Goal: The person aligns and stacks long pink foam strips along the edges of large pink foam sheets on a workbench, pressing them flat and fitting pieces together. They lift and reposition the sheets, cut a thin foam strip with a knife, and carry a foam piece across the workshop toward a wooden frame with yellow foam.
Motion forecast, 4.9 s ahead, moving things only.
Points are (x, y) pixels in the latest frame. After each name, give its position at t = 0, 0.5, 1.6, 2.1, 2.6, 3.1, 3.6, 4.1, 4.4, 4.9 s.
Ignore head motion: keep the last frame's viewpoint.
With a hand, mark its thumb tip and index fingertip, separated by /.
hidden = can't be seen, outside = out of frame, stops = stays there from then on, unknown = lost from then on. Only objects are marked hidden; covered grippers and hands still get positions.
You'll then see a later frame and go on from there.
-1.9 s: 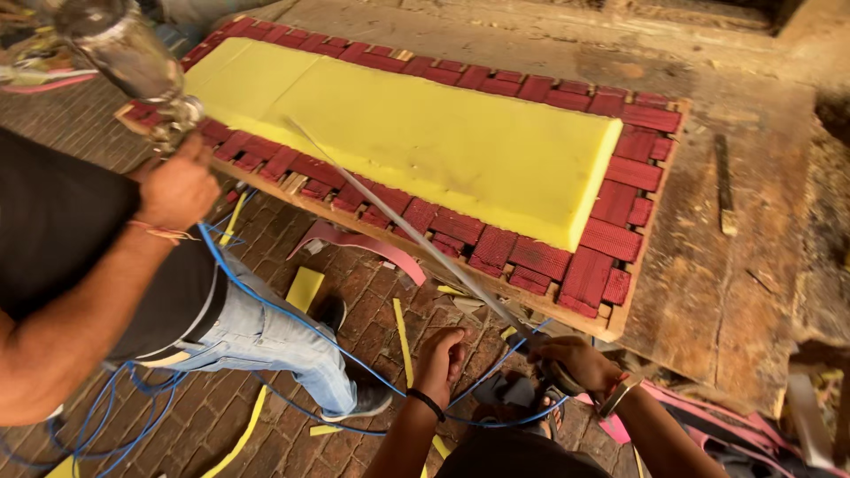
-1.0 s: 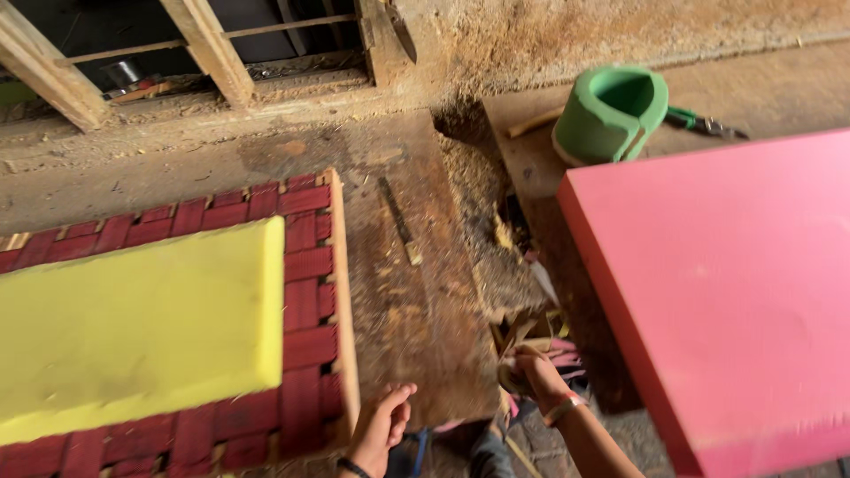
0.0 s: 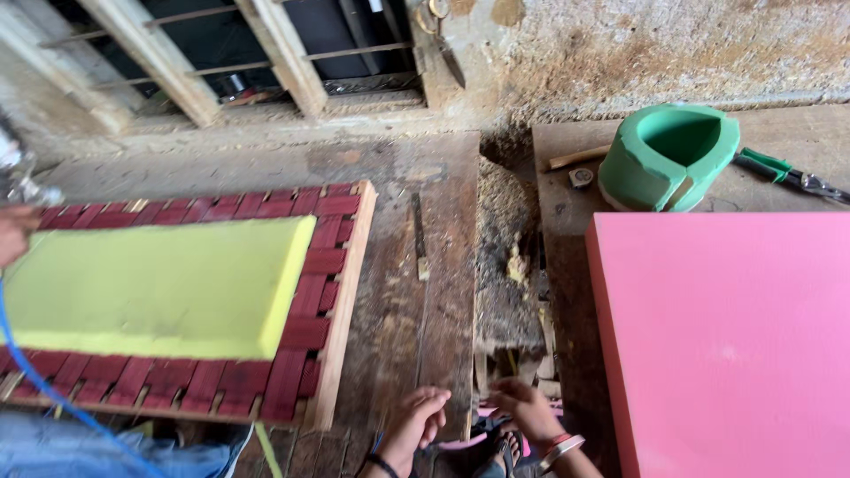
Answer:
left hand: (440, 397)/(446, 400) outside outside outside outside outside outside outside outside outside
right hand: (494, 393)/(491, 387) outside outside outside outside outside outside outside outside outside

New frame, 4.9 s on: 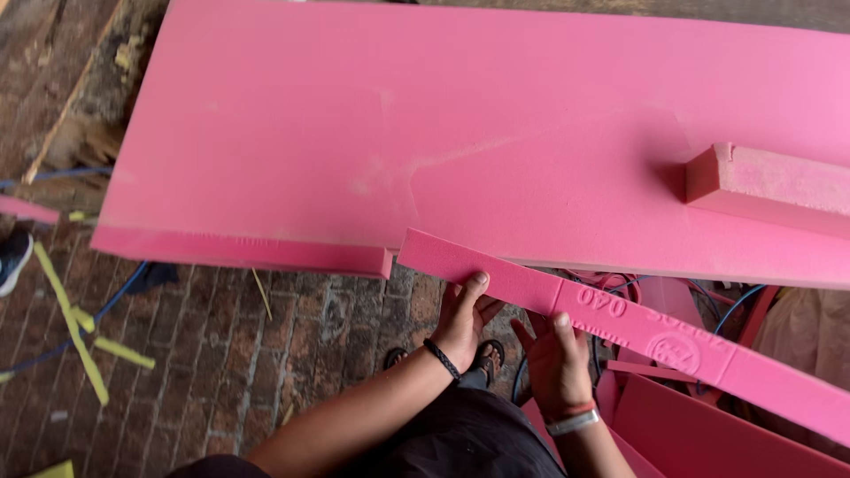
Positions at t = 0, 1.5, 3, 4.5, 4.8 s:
embossed dark pink foam strip: (618, 323) (565, 298) (552, 299) (541, 279) (536, 281)
left hand: (480, 273)/(482, 265) (383, 282)/(385, 216) (376, 280)/(379, 217) (402, 273)/(378, 213) (443, 279)/(436, 226)
right hand: (560, 321)/(555, 292) (513, 289)/(512, 288) (510, 291)/(521, 293) (499, 276)/(496, 277) (583, 280)/(565, 282)

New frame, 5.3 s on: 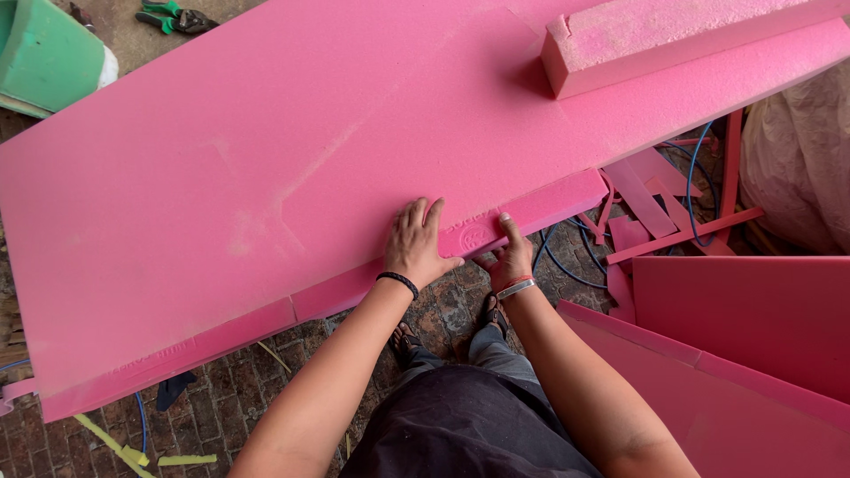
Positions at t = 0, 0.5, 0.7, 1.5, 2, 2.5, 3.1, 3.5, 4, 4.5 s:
embossed dark pink foam strip: (458, 242) (456, 241) (459, 240) (457, 240) (439, 246) (446, 246) (456, 242) (444, 246) stops
left hand: (460, 263)/(433, 197) (450, 266)/(424, 195) (448, 266)/(425, 193) (458, 264)/(423, 202) (304, 316)/(306, 322) (307, 296)/(315, 290) (331, 305)/(346, 306) (335, 302)/(341, 308) (422, 254)/(417, 236) (531, 181)/(515, 158)
right hand: (505, 215)/(497, 219) (570, 191)/(556, 198) (567, 192)/(550, 201) (519, 203)/(513, 217) (354, 299)/(376, 295) (352, 281)/(360, 281) (354, 285)/(372, 299) (353, 279)/(361, 309) (522, 233)/(515, 250) (649, 152)/(631, 155)

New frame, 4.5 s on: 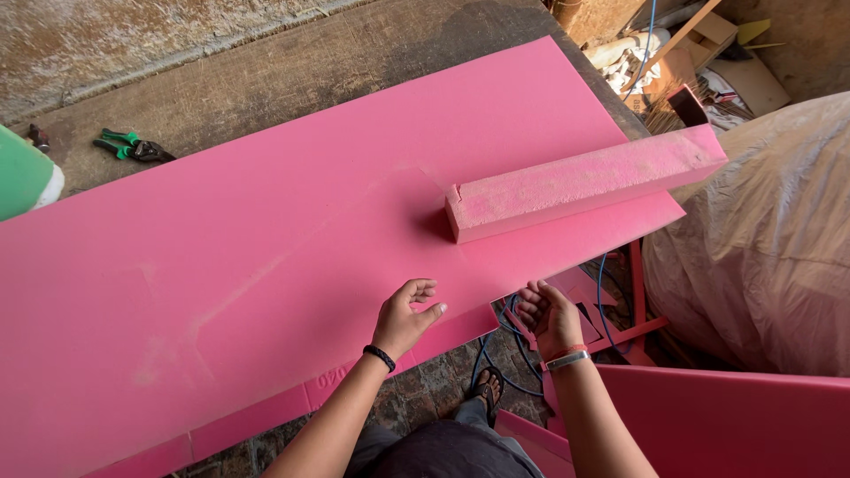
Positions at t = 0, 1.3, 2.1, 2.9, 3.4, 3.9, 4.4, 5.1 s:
plain light pink foam strip: (587, 183) (576, 140) (680, 297) (636, 280) (636, 278) (635, 273) (629, 272) (627, 274)
left hand: (444, 309)/(432, 286) (465, 288)/(463, 281) (482, 351)/(464, 278) (461, 351)/(459, 281) (460, 353)/(458, 282) (459, 355)/(455, 282) (462, 353)/(455, 281) (550, 308)/(535, 252)
right hand: (545, 284)/(532, 285) (519, 157)/(517, 164) (638, 316)/(654, 294) (582, 306)/(585, 302) (577, 303)/(583, 303) (572, 299)/(578, 300) (568, 298)/(573, 298) (557, 301)/(562, 303)

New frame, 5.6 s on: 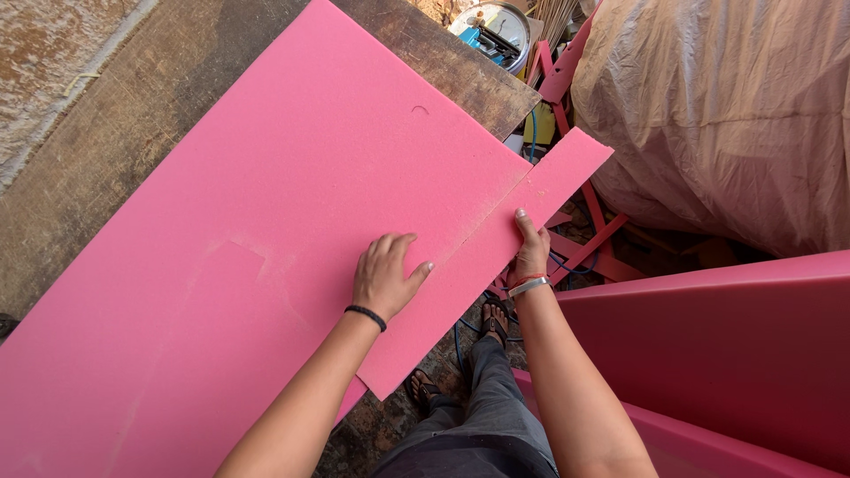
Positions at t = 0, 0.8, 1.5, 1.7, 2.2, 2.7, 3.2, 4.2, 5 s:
embossed dark pink foam strip: (351, 396) (351, 396) (351, 396) (351, 396) (351, 396) (351, 396) (351, 396) outside outside
plain light pink foam strip: (494, 255) (495, 259) (489, 261) (489, 265) (476, 264) (491, 255) (486, 230) outside outside
large pink foam sheet: (239, 285) (239, 285) (239, 285) (239, 285) (239, 285) (239, 285) (239, 285) (169, 149) (75, 187)
left hand: (434, 265)/(412, 232) (459, 214)/(425, 168) (456, 220)/(421, 174) (456, 223)/(421, 177) (457, 219)/(421, 173) (457, 200)/(427, 164) (301, 369)/(281, 358) outside outside
right hand: (518, 211)/(532, 220) (520, 216)/(537, 222) (519, 221)/(536, 219) (545, 193)/(579, 198) (520, 167)/(579, 155) (463, 252)/(521, 240) (451, 295)/(438, 291) outside outside

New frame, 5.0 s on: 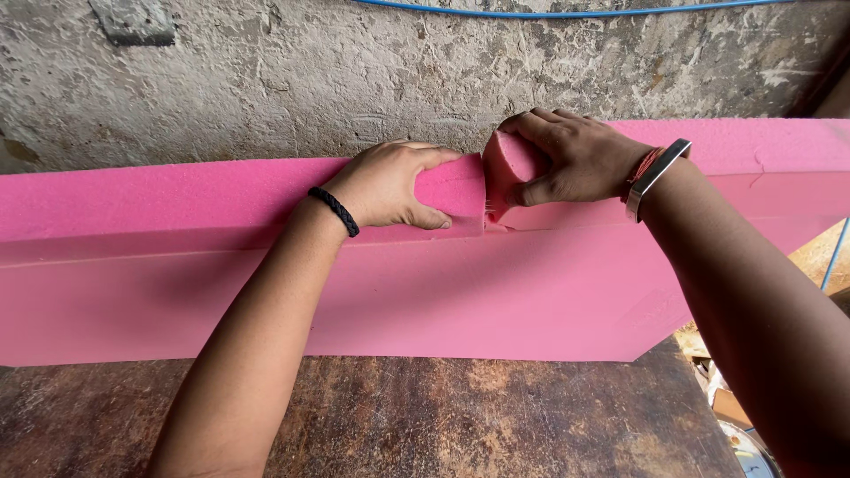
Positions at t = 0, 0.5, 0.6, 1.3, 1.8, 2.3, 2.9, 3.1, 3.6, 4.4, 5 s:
embossed dark pink foam strip: (226, 207) (242, 181) (242, 172) (266, 154) (242, 162) (252, 155) stops
plain light pink foam strip: (697, 166) (676, 153) (673, 144) (640, 117) (709, 141) (686, 141) (703, 142) (659, 143) (587, 146) hidden hidden
large pink foam sheet: (385, 292) (392, 288) (399, 287) (405, 286) (396, 280) (432, 273) (407, 272) (379, 269) (335, 273) (274, 278) (271, 281)
left hand: (445, 227)/(457, 154) (449, 200)/(463, 157) (451, 197)/(455, 157) (470, 178)/(456, 135) (467, 192)/(454, 128) (592, 116)/(557, 94) (555, 111)/(551, 80) (413, 87)/(416, 81) (360, 118)/(357, 111) (206, 135)/(210, 115) (150, 147)/(143, 119)
right hand: (519, 205)/(506, 127) (476, 220)/(499, 115) (471, 209)/(498, 113) (491, 168)/(484, 92) (546, 128)/(557, 85) (649, 116)/(645, 96) (578, 124)/(588, 87) (550, 129)/(548, 94) (358, 114)/(375, 82) (275, 142)/(305, 103) (256, 149)/(295, 118)

